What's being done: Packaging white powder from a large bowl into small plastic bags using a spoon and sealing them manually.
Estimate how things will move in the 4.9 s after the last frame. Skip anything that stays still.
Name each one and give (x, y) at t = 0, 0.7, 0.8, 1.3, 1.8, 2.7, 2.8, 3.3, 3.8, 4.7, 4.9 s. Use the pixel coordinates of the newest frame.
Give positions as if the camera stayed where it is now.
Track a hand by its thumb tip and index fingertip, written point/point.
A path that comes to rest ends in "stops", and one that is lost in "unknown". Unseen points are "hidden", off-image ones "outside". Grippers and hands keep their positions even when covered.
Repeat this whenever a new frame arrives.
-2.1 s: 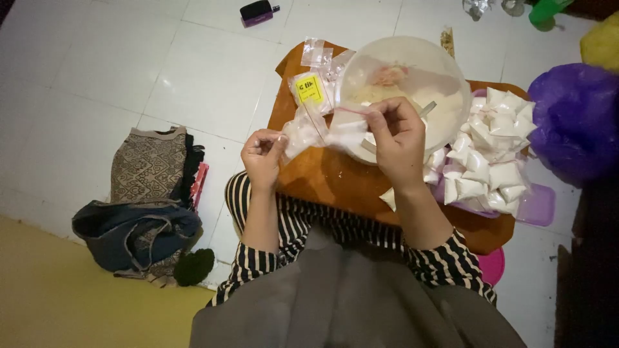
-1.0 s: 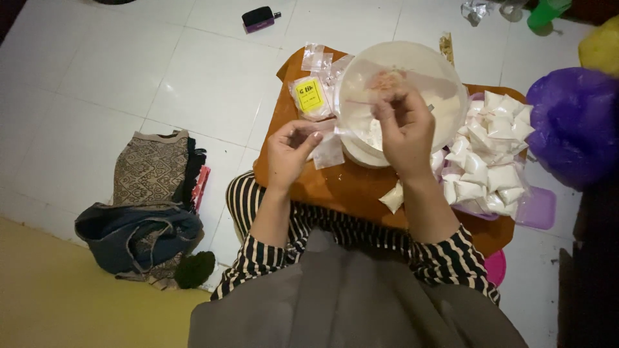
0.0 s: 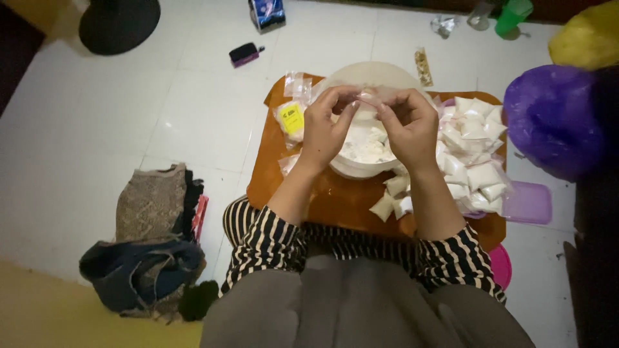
small clear zip bag: (364, 104) (367, 104) (369, 104) (375, 103) (372, 104) (380, 101) (380, 102) (378, 103) (378, 106) (367, 100) (358, 99)
metal spoon: (390, 121) (390, 121) (390, 121) (390, 121) (390, 121) (390, 121) (390, 121) (390, 121) (390, 121) (390, 121) (390, 135)
left hand: (360, 103)/(362, 92) (359, 107)/(368, 109) (362, 108)/(369, 107) (377, 106)/(371, 106) (368, 114)/(364, 117) (376, 99)/(362, 66) (385, 120)/(383, 78) (379, 122)/(379, 96) (384, 125)/(380, 90) (379, 105)/(373, 94) (371, 101)/(363, 90)
right hand: (382, 103)/(386, 101) (380, 104)/(389, 99) (380, 105)/(390, 102) (374, 110)/(387, 106) (380, 105)/(388, 111) (392, 100)/(403, 106) (391, 100)/(404, 105) (388, 102)/(399, 109) (389, 106)/(400, 108) (397, 105)/(404, 96) (409, 131)/(402, 133)

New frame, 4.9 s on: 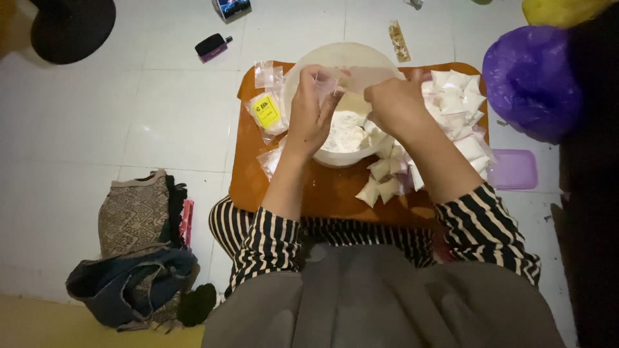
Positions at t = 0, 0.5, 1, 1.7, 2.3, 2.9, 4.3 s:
small clear zip bag: (326, 86) (322, 83) (341, 89) (343, 95) (340, 91) (319, 82) (340, 93)
metal spoon: (367, 120) (372, 95) (422, 64) (401, 65) (365, 95) (352, 94) (424, 61)
left hand: (339, 87)/(331, 76) (338, 85)/(327, 72) (356, 95)/(340, 88) (360, 101)/(349, 81) (363, 94)/(348, 84) (332, 78)/(318, 68) (357, 104)/(345, 85)
right hand: (386, 113)/(380, 116) (382, 81)/(380, 77) (473, 44)/(473, 37) (435, 40)/(435, 33) (374, 94)/(371, 101) (358, 78)/(357, 75) (476, 32)/(468, 35)

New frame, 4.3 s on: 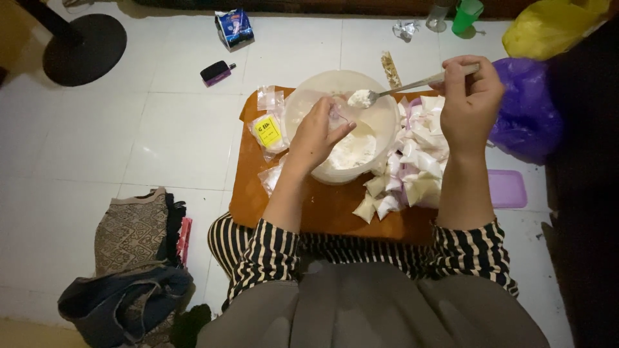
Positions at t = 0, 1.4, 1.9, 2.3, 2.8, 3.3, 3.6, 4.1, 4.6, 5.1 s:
small clear zip bag: (338, 114) (320, 106) (317, 103) (314, 104) (328, 107) (336, 114) (338, 115) (333, 107) (320, 104) (316, 106)
metal spoon: (411, 86) (359, 113) (350, 143) (354, 116) (407, 88) (408, 86) (391, 94) (377, 99) (357, 109) (347, 133)
left hand: (353, 124)/(342, 107) (334, 104)/(324, 96) (329, 102)/(319, 96) (329, 104)/(317, 94) (341, 107)/(330, 101) (351, 120)/(336, 108) (353, 121)/(344, 102) (349, 109)/(334, 103) (334, 104)/(326, 97) (334, 105)/(319, 97)
right hand: (455, 62)/(448, 64) (367, 97)/(367, 98) (349, 125)/(352, 127) (369, 95)/(367, 99) (457, 67)/(445, 70) (455, 63)/(445, 67) (427, 72)/(418, 74) (407, 104)/(396, 110) (368, 90)/(367, 93) (348, 112)/(355, 115)

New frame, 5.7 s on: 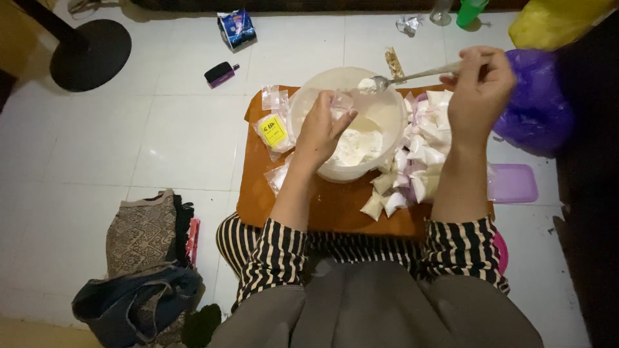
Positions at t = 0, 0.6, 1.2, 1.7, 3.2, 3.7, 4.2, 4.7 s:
small clear zip bag: (339, 106) (343, 111) (332, 104) (320, 103) (328, 103) (332, 103) (343, 108) (333, 105)
metal spoon: (416, 75) (377, 99) (406, 79) (353, 143) (417, 83) (419, 82) (395, 82) (371, 104)
left hand: (355, 109)/(343, 103) (363, 112)/(345, 102) (351, 101)/(340, 94) (335, 99)/(323, 91) (344, 104)/(330, 95) (347, 106)/(332, 95) (356, 114)/(339, 102) (353, 103)/(337, 95)
right hand: (475, 50)/(463, 57) (397, 81)/(396, 88) (444, 80)/(438, 78) (355, 126)/(356, 128) (458, 70)/(451, 71) (471, 67)/(460, 68) (443, 58)/(432, 59) (400, 112)/(398, 112)

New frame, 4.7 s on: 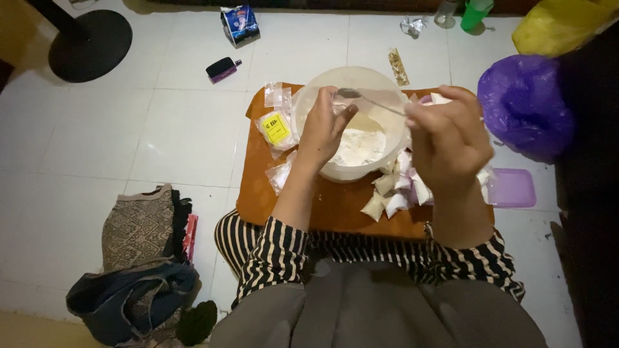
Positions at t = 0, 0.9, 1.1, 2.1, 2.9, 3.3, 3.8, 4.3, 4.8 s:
small clear zip bag: (339, 104) (337, 101) (342, 103) (350, 115) stops
metal spoon: (380, 104) (368, 133) stops
left hand: (359, 103)/(343, 95) (355, 101)/(336, 94) (361, 107)/(340, 95) (342, 100)/(344, 105) (337, 97)/(340, 102) (347, 100)/(346, 103) (349, 105)/(346, 107) (354, 110)/(352, 112) (345, 106)/(346, 107)
right hand: (410, 113)/(407, 113) (371, 111)/(371, 97) (355, 106)/(360, 97) (359, 104)/(361, 108) (358, 109)/(365, 99) (367, 106)/(371, 103) (359, 110)/(362, 101) (356, 117)/(356, 102) (361, 111)/(360, 101)

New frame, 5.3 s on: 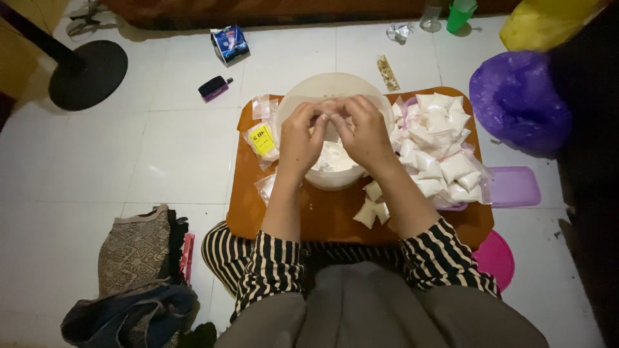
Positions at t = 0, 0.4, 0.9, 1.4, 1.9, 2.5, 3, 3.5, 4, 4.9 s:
small clear zip bag: (330, 127) (327, 122) (330, 118) (329, 116) (444, 102) (454, 155) hidden hidden hidden hidden
bunch of empty clear zip bags: (264, 187) (264, 187) (264, 187) (264, 187) (264, 187) (264, 187) (264, 187) (276, 186) (285, 180) (291, 182)
small clear zip bag: hidden hidden hidden hidden hidden hidden hidden hidden (278, 183) (327, 112)
left hand: (328, 113)/(327, 114) (320, 111)/(323, 112) (334, 119)/(322, 101) (335, 127)/(325, 100) (338, 119)/(330, 99) (336, 114)/(332, 101) (318, 118)/(316, 112) (271, 184)/(260, 175) (279, 190)/(278, 192) (322, 114)/(318, 123)
right hand: (331, 113)/(331, 111) (331, 113)/(337, 116) (345, 104)/(348, 109) (345, 106)/(349, 110) (472, 97)/(473, 101) (445, 161)/(446, 156) (350, 146)/(352, 144) (332, 151)/(331, 149) (331, 152)/(333, 150) (349, 101)/(344, 83)

